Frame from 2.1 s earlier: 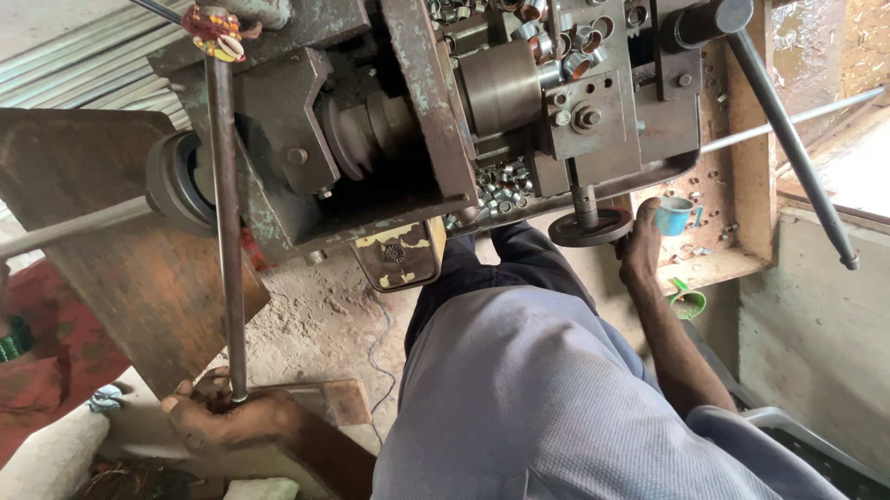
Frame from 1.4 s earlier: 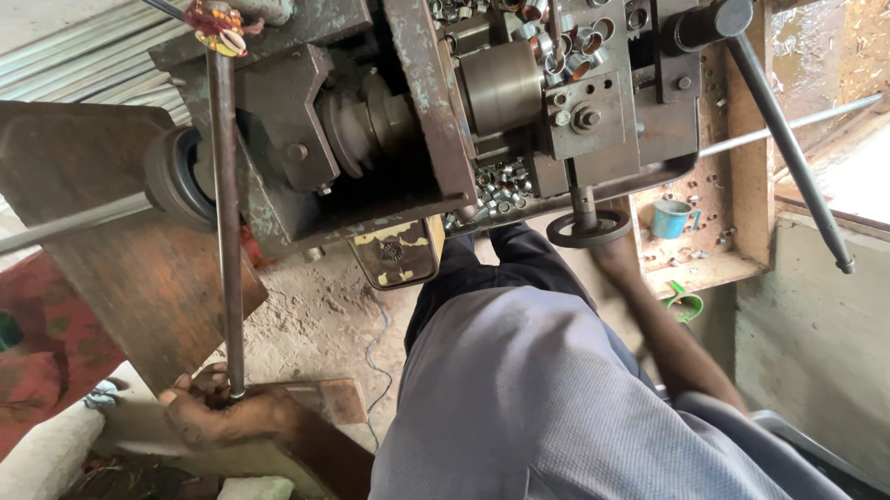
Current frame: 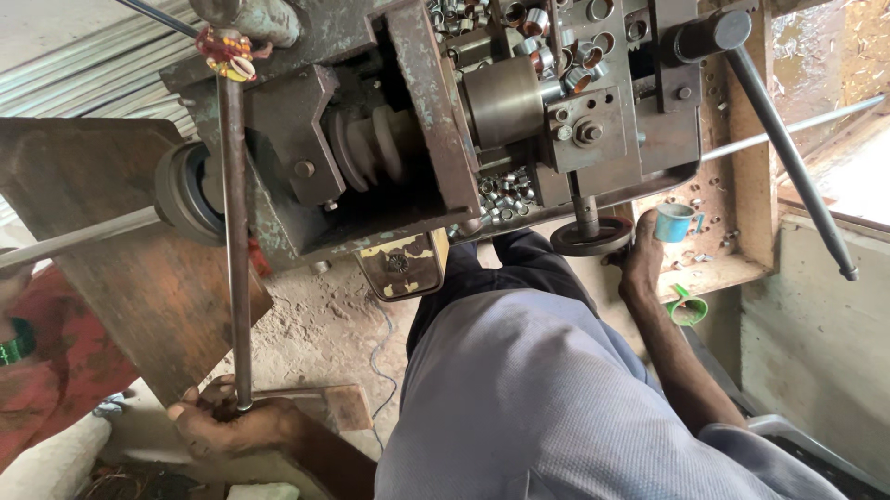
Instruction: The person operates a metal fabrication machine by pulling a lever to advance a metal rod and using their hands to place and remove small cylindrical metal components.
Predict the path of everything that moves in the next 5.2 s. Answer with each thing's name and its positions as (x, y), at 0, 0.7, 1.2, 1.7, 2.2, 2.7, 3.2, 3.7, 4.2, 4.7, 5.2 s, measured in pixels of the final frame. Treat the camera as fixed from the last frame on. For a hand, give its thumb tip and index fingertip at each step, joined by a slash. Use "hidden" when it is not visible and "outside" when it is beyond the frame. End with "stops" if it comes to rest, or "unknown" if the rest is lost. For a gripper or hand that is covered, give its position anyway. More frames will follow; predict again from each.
left hand: (209, 377)/(203, 391) (191, 396)/(203, 388) (177, 408)/(206, 386) (178, 411)/(185, 387) (170, 408)/(198, 384) (170, 415)/(203, 384) (176, 416)/(204, 385) (177, 411)/(199, 386) (218, 384)/(182, 413) (221, 383)/(188, 407) (190, 403)/(190, 384)
right hand: (656, 215)/(615, 225) (656, 215)/(614, 236) (614, 256)/(607, 262) (560, 243)/(562, 238) (559, 258)/(559, 273) (659, 211)/(614, 232) (656, 207)/(614, 226) (617, 246)/(608, 243) (577, 238)/(572, 232) (567, 250)/(561, 256) (656, 211)/(615, 227)

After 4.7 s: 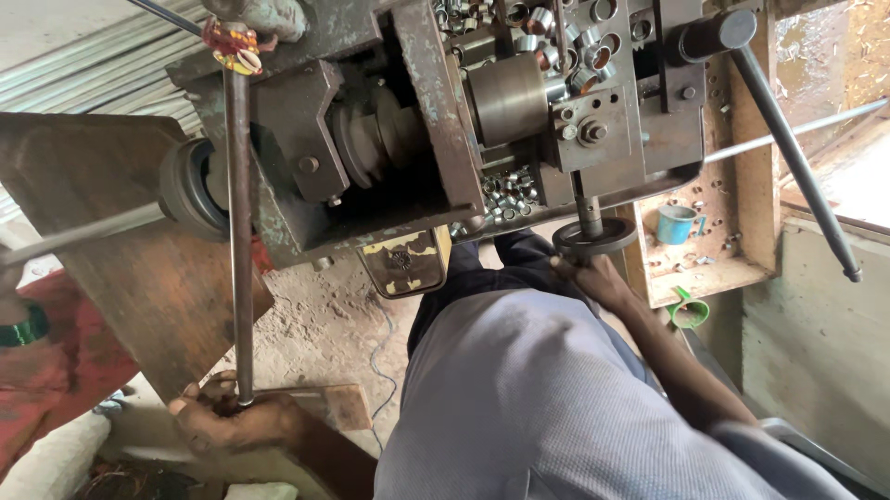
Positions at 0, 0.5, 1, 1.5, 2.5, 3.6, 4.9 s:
left hand: (223, 382)/(191, 405) (192, 401)/(192, 382) (195, 405)/(196, 387) (199, 399)/(189, 385) (172, 407)/(199, 380) (197, 400)/(200, 388) (189, 402)/(198, 382)
right hand: (571, 251)/(565, 256) (662, 213)/(619, 229) (663, 209)/(622, 233) (622, 245)/(611, 240) (581, 256)/(574, 249) (663, 209)/(618, 228) (605, 260)/(599, 251)

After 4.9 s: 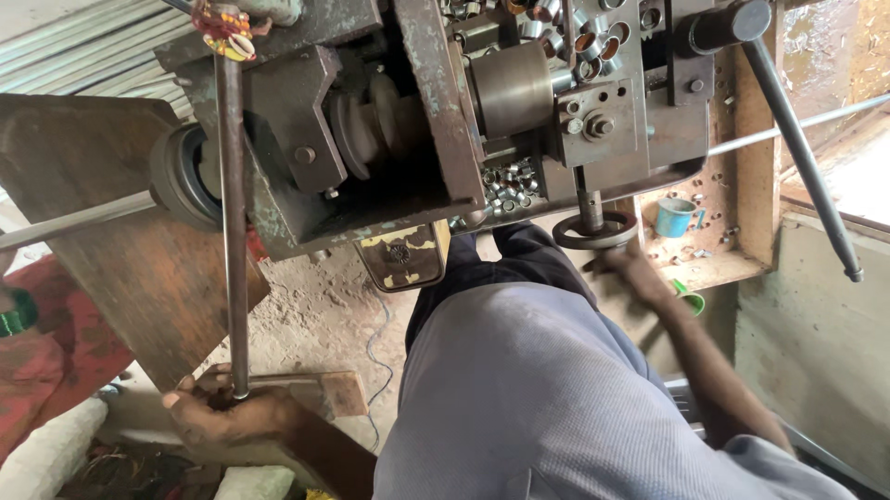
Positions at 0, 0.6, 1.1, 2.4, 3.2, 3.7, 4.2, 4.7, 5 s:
long steel lever: (235, 228) (229, 232) (234, 229) (241, 226) (261, 230) (269, 228) (298, 236) (289, 227) (285, 229)
metal handwheel: (594, 229) (590, 231) (594, 232) (596, 228) (588, 229) (576, 248) stops
left hand: (182, 397)/(192, 377) (216, 398)/(182, 401) (164, 405)/(201, 377) (208, 379)/(176, 387) (239, 389)/(267, 376) (288, 374)/(292, 365) (334, 366)/(324, 359) stops
right hand: (604, 254)/(597, 246) (662, 213)/(617, 221) (665, 209)/(614, 224) (569, 231)/(568, 226) (556, 240)/(552, 235) (623, 208)/(623, 192) (601, 122)/outside (598, 84)/outside (612, 62)/(591, 12)

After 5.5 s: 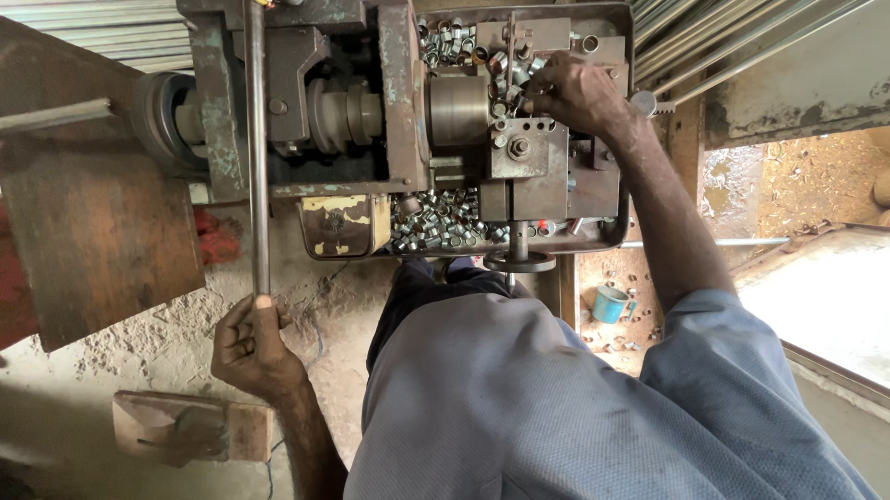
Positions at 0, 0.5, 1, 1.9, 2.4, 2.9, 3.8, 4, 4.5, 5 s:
long steel lever: (259, 160) (240, 163) (238, 150) (246, 144) (253, 142) (247, 142) (259, 146) stops
small metal ring: (534, 92) (581, 119) (563, 166) (571, 192) (527, 205) (537, 198) stops
right hand: (527, 97)/(532, 92) (602, 114)/(577, 126) (597, 164)/(565, 177) (598, 186)/(573, 203) (547, 216)/(521, 221) (531, 199)/(541, 204) (554, 138)/(571, 49) (553, 128)/(544, 57) (520, 99)/(515, 61) (515, 99)/(520, 59)

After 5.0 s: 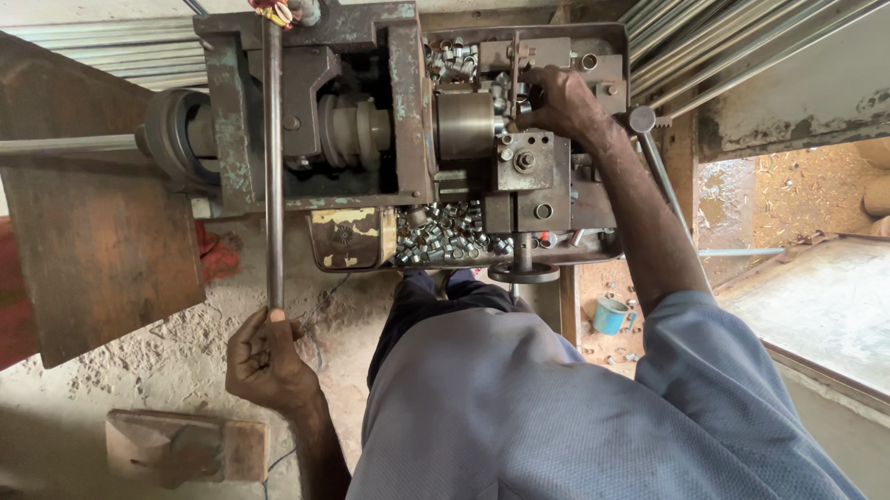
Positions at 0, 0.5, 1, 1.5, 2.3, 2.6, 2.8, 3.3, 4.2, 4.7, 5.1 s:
long steel lever: (275, 172) (275, 171) (275, 173) (279, 177) (258, 178) (266, 175) (267, 171) (269, 169) (238, 184) (238, 194) (216, 193)
pile of metal rings: (505, 94) (499, 87) (497, 83) (495, 80) hidden hidden hidden hidden hidden hidden hidden
left hand: (274, 316)/(264, 310) (276, 315)/(267, 311) (275, 318)/(265, 312) (277, 317)/(269, 313) (264, 323)/(256, 318) (271, 318)/(264, 313) (271, 314)/(263, 311) (271, 312)/(266, 309) (151, 319)/(186, 317) (94, 336)/(140, 307) (79, 346)/(94, 324)
right hand: (517, 120)/(521, 82) (525, 100)/(510, 96) (520, 102)/(507, 101) (509, 104)/(500, 82) (601, 4)/outside (542, 60)/(533, 37) (547, 100)/(577, 85) (564, 135)/(569, 137) (537, 338)/(548, 344) (509, 315)/(513, 307) (501, 293)/(499, 290)

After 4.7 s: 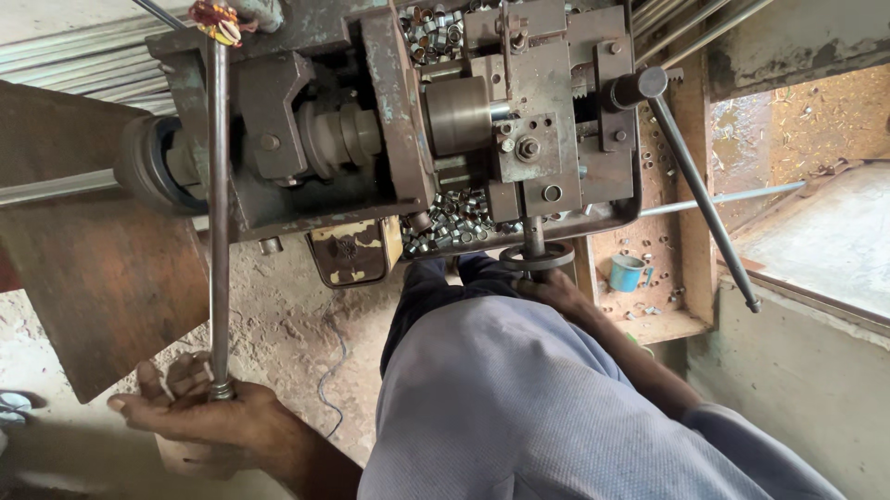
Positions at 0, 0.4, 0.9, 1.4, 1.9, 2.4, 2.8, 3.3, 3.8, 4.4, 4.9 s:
long steel lever: (220, 219) (198, 216) (185, 218) (184, 230) (183, 228) (181, 227) (181, 219) (181, 218) (184, 224) (188, 216) (190, 217)
metal handwheel: (537, 256) (536, 253) (536, 248) (538, 243) (535, 237) (533, 240) (533, 245) (533, 248) (530, 244) (529, 248) (537, 247)
left hand: (104, 401)/(145, 355) (93, 404)/(105, 374) (79, 385)/(72, 360) (67, 382)/(87, 374) (64, 379)/(95, 379) (79, 375)/(85, 367) (75, 365)/(77, 361) (74, 364)/(79, 359) (62, 389)/(73, 365) (158, 360)/(102, 384) (131, 361)/(81, 384)
right hand: (522, 287)/(525, 277) (511, 265)/(510, 261) (497, 266)/(506, 273) (565, 282)/(557, 286) (571, 250)/(550, 282) (597, 245)/(565, 274) (603, 242)/(572, 276) (603, 240)/(570, 263) (500, 266)/(503, 269) (538, 265)/(534, 257) (496, 270)/(510, 283)

